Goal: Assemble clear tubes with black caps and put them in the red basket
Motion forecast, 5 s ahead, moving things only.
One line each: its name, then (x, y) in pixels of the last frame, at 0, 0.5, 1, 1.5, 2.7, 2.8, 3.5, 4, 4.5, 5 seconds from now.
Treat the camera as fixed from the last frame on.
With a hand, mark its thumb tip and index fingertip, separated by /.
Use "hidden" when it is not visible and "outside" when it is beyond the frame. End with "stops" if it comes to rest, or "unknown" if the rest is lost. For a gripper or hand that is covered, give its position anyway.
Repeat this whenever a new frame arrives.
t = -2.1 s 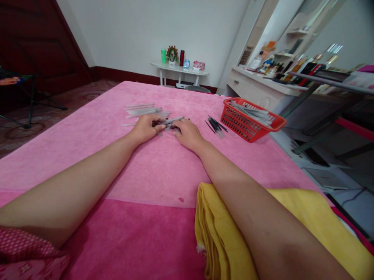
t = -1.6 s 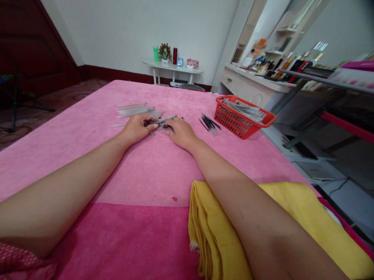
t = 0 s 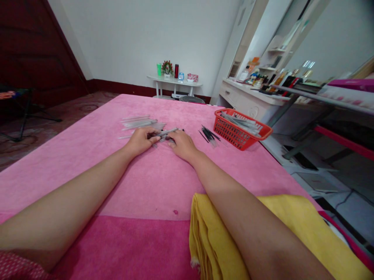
clear pen tube: (165, 134) (166, 133) (165, 134) (165, 133) (146, 111) (149, 113) (162, 131) stops
left hand: (161, 138)/(163, 135) (161, 138)/(164, 135) (160, 138)/(164, 136) (160, 138)/(164, 136) (150, 121)/(153, 120) (152, 123)/(155, 121) (160, 133)/(164, 131) (157, 135)/(161, 132) stops
right hand: (169, 143)/(166, 139) (169, 143)/(167, 140) (170, 143)/(166, 140) (175, 138)/(169, 134) (172, 140)/(168, 138) (172, 140)/(169, 138) (178, 127)/(177, 128) (180, 129)/(181, 126) (179, 130)/(178, 127) (180, 130)/(177, 128)

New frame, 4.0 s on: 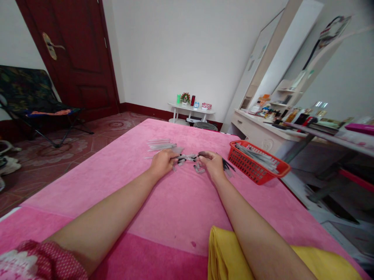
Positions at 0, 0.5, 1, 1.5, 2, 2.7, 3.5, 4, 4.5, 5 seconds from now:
clear pen tube: (183, 157) (183, 157) (183, 157) (183, 157) (183, 157) (182, 157) (182, 157) (176, 145) (175, 141) (160, 143)
left hand: (177, 160)/(181, 157) (177, 160)/(181, 158) (177, 160)/(181, 158) (177, 160)/(181, 158) (177, 160)/(181, 157) (177, 159)/(181, 157) (177, 159)/(182, 157) (172, 151)/(175, 148) (174, 149)/(175, 146) (174, 146)/(171, 145)
right hand: (199, 157)/(199, 153) (198, 157)/(197, 154) (199, 158)/(196, 156) (197, 156)/(195, 155) (196, 155)/(196, 158) (196, 154)/(196, 163) (195, 153)/(197, 162) (187, 166)/(179, 161) (186, 167)/(183, 164) (195, 152)/(196, 155)

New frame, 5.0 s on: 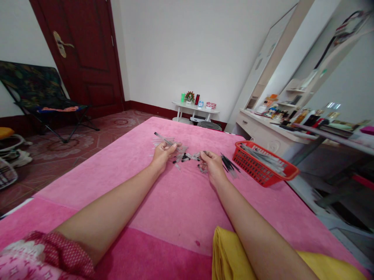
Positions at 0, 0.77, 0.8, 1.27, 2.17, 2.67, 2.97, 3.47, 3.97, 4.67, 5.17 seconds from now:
clear pen tube: (165, 141) (173, 147) (173, 147) (180, 152) (216, 139) (253, 148) hidden hidden hidden hidden hidden
clear pen tube: hidden hidden hidden hidden hidden hidden hidden (171, 147) (175, 151) (182, 155) (184, 156)
black pen refill: hidden hidden hidden hidden hidden hidden hidden hidden (216, 157) (199, 157) (198, 157)
clear pen cap: (203, 154) (192, 155) (192, 155) (193, 156) hidden hidden hidden hidden hidden hidden hidden
left hand: (179, 145)/(176, 144) (184, 148)/(181, 149) (184, 148)/(181, 149) (186, 149)/(183, 151) (181, 149)/(182, 148) (171, 151)/(174, 149) (169, 153)/(173, 152) (168, 151)/(175, 147) (176, 154)/(180, 150) (179, 156)/(185, 153) (180, 157)/(187, 156)
right hand: (200, 152)/(201, 155) (196, 154)/(197, 154) (195, 154)/(196, 154) (195, 156)/(195, 159) (223, 146)/(220, 147) (255, 150)/(255, 148) (205, 155)/(202, 154) (212, 157)/(210, 154) (218, 160)/(218, 160) (202, 159)/(200, 159) (201, 159)/(199, 159)

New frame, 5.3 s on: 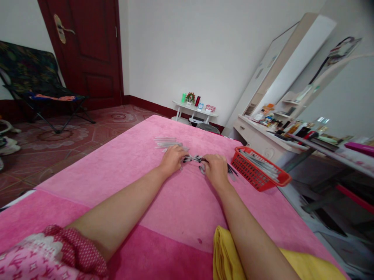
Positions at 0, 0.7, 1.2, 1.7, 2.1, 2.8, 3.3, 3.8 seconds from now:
clear pen tube: (187, 157) (190, 157) (175, 144) (179, 149) (182, 153) (186, 157) stops
left hand: (183, 158)/(190, 157) (182, 156)/(190, 153) (173, 146)/(177, 141) (177, 150)/(183, 147) (180, 154)/(187, 151) (184, 157)/(190, 157) (184, 159)/(191, 158) (185, 158)/(193, 158)
right hand: (203, 162)/(201, 161) (201, 156)/(201, 153) (196, 158)/(192, 157) (195, 161)/(193, 160) (193, 164)/(192, 163) (196, 160)/(193, 158) (195, 160)/(193, 159) (195, 157)/(195, 162)

